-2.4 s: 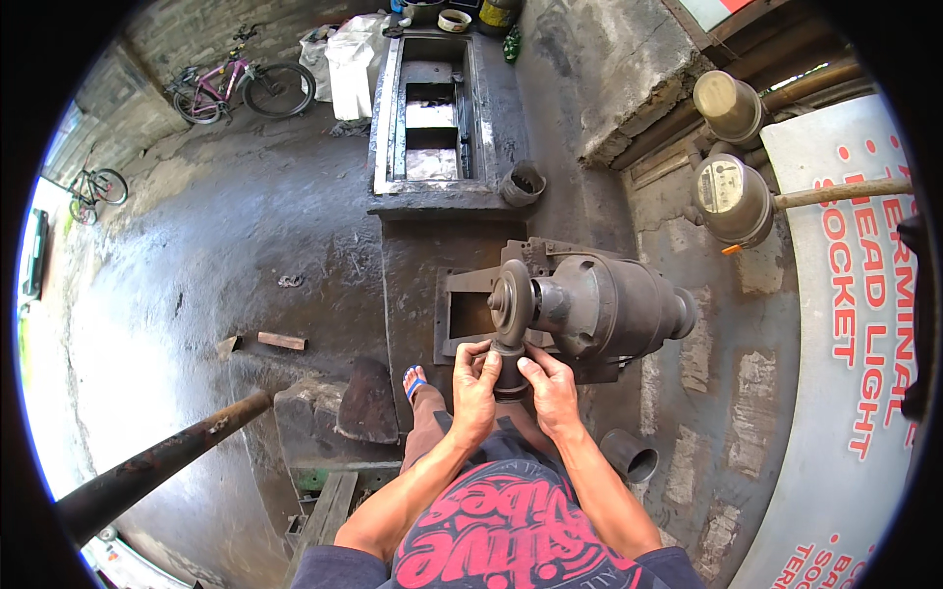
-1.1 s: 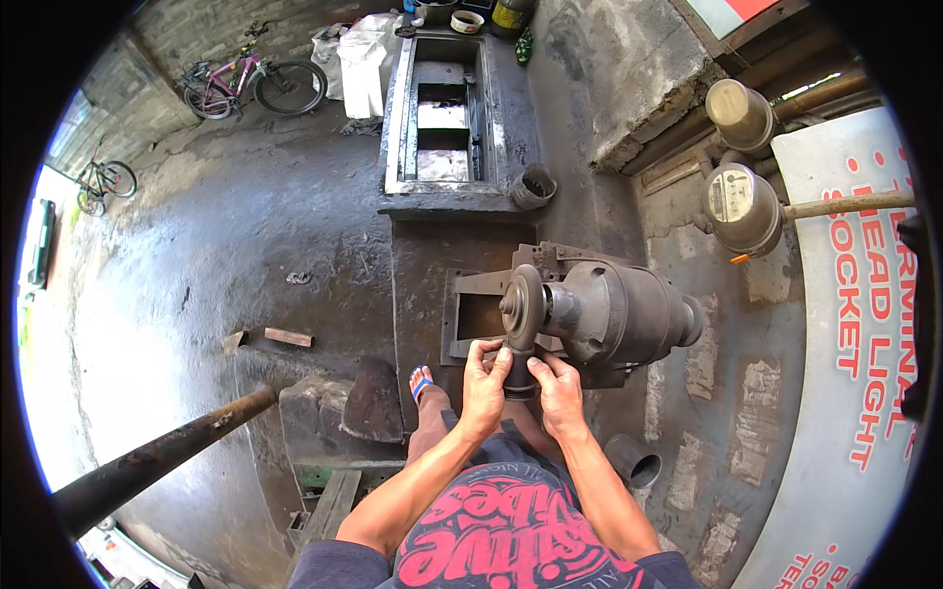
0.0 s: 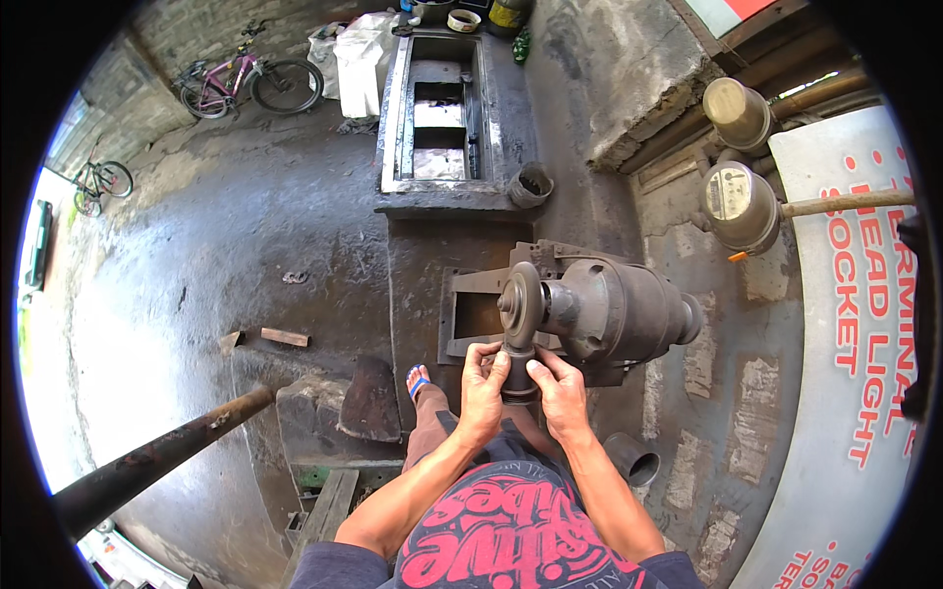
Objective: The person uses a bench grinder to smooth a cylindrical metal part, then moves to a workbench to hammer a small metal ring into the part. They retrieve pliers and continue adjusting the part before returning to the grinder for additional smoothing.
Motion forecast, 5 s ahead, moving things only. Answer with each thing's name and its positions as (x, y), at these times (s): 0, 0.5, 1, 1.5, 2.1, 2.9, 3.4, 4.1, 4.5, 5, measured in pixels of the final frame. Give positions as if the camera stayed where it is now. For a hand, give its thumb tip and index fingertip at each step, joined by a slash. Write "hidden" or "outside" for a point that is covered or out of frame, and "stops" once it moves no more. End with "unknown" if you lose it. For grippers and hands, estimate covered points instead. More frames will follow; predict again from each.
cylindrical metal part: (519, 375) (518, 370) (514, 369) (514, 377) (513, 371) (511, 371) (513, 403) (520, 405) (516, 413) (513, 398)
left hand: (503, 353)/(502, 347) (502, 347)/(502, 342) (501, 347)/(500, 341) (501, 362)/(499, 353) (502, 353)/(500, 345) (500, 354)/(497, 344) (514, 423)/(497, 380) (499, 406)/(504, 379) (491, 382)/(509, 385) (502, 388)/(506, 364)
right hand: (531, 363)/(524, 345) (528, 356)/(520, 344) (526, 357)/(518, 343) (528, 371)/(525, 350) (527, 362)/(523, 341) (526, 361)/(523, 341) (524, 421)/(531, 385) (504, 426)/(537, 394) (516, 420)/(526, 388) (525, 395)/(524, 373)

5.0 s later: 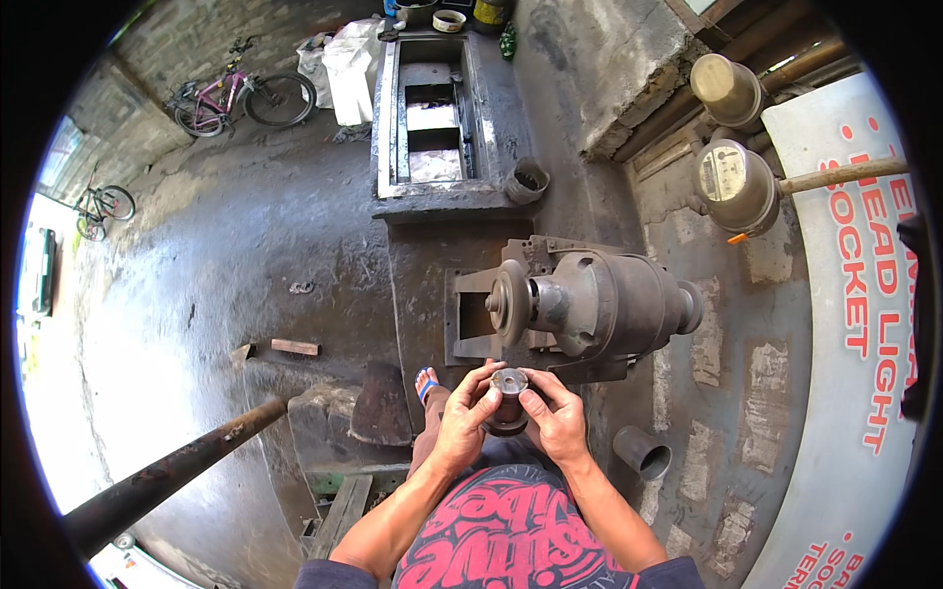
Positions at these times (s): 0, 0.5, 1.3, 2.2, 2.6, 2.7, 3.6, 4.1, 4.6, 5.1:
cylindrical metal part: (508, 399) (504, 378) (510, 372) (493, 415) (518, 463) (534, 486) outside outside outside outside
left hand: (496, 390)/(500, 365) (496, 362)/(493, 346) (496, 351)/(496, 342) (476, 395)/(496, 384) (515, 495)/(525, 438) (528, 520)/(546, 462) outside outside outside outside
right hand: (520, 395)/(519, 373) (523, 361)/(514, 351) (524, 349)/(518, 342) (588, 359)/(581, 364) (563, 368)/(555, 370) (546, 409)/(539, 408) outside outside outside outside

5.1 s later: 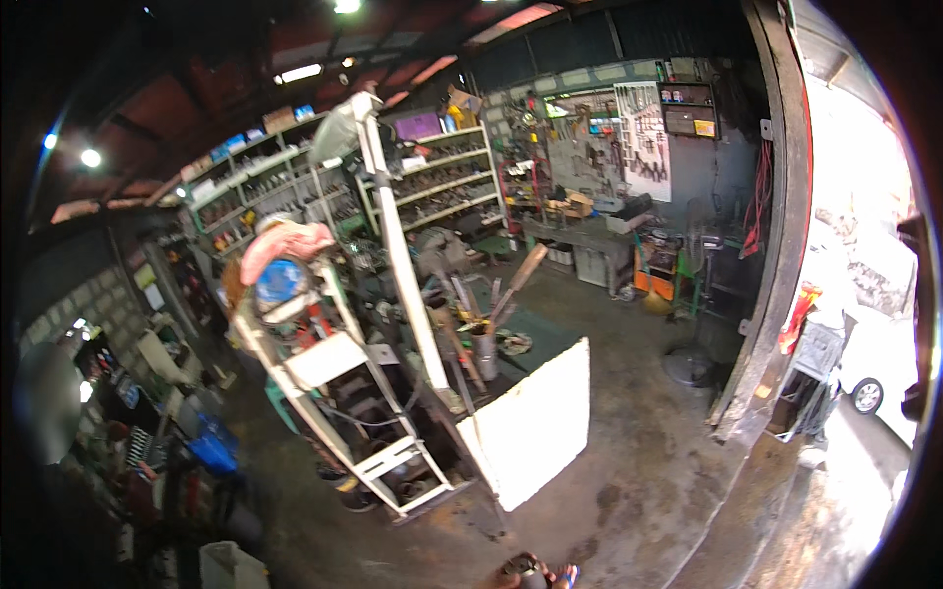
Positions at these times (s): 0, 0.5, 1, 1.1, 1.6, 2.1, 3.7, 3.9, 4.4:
cylindrical metal part: (526, 571) (613, 347) (594, 267) (584, 267) (523, 234) (448, 220) (438, 227) stops
left hand: (513, 578)/(531, 562) (599, 333)/(615, 334) (586, 257)/(589, 264) (578, 258)/(580, 266) (523, 228)/(513, 233) (449, 214)/(437, 218) (445, 222)/(434, 233) stops
right hand: outside (654, 547)/(654, 553) (694, 374)/(696, 380) (687, 333)/(688, 340) (622, 313)/(625, 314) (577, 263)/(579, 266) (442, 223)/(432, 226) (441, 223)/(431, 225) (416, 232)/(411, 236)

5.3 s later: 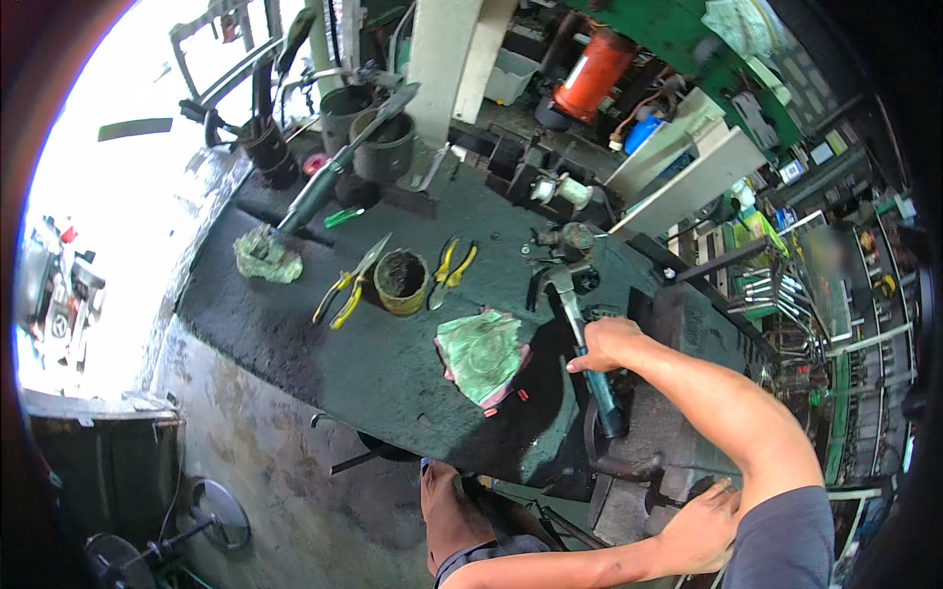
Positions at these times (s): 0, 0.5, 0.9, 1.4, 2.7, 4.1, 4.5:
claw hammer with blue handle: (578, 331) (589, 283) (859, 432) (795, 555) hidden hidden hidden
left hand: (743, 541)/(754, 501) (740, 536)/(742, 494) (723, 544)/(734, 492) (712, 543)/(729, 498) unknown
right hand: (575, 367)/(597, 349) (607, 311)/(608, 308) (825, 465)/(814, 450) (761, 567)/(769, 552) outside outside outside

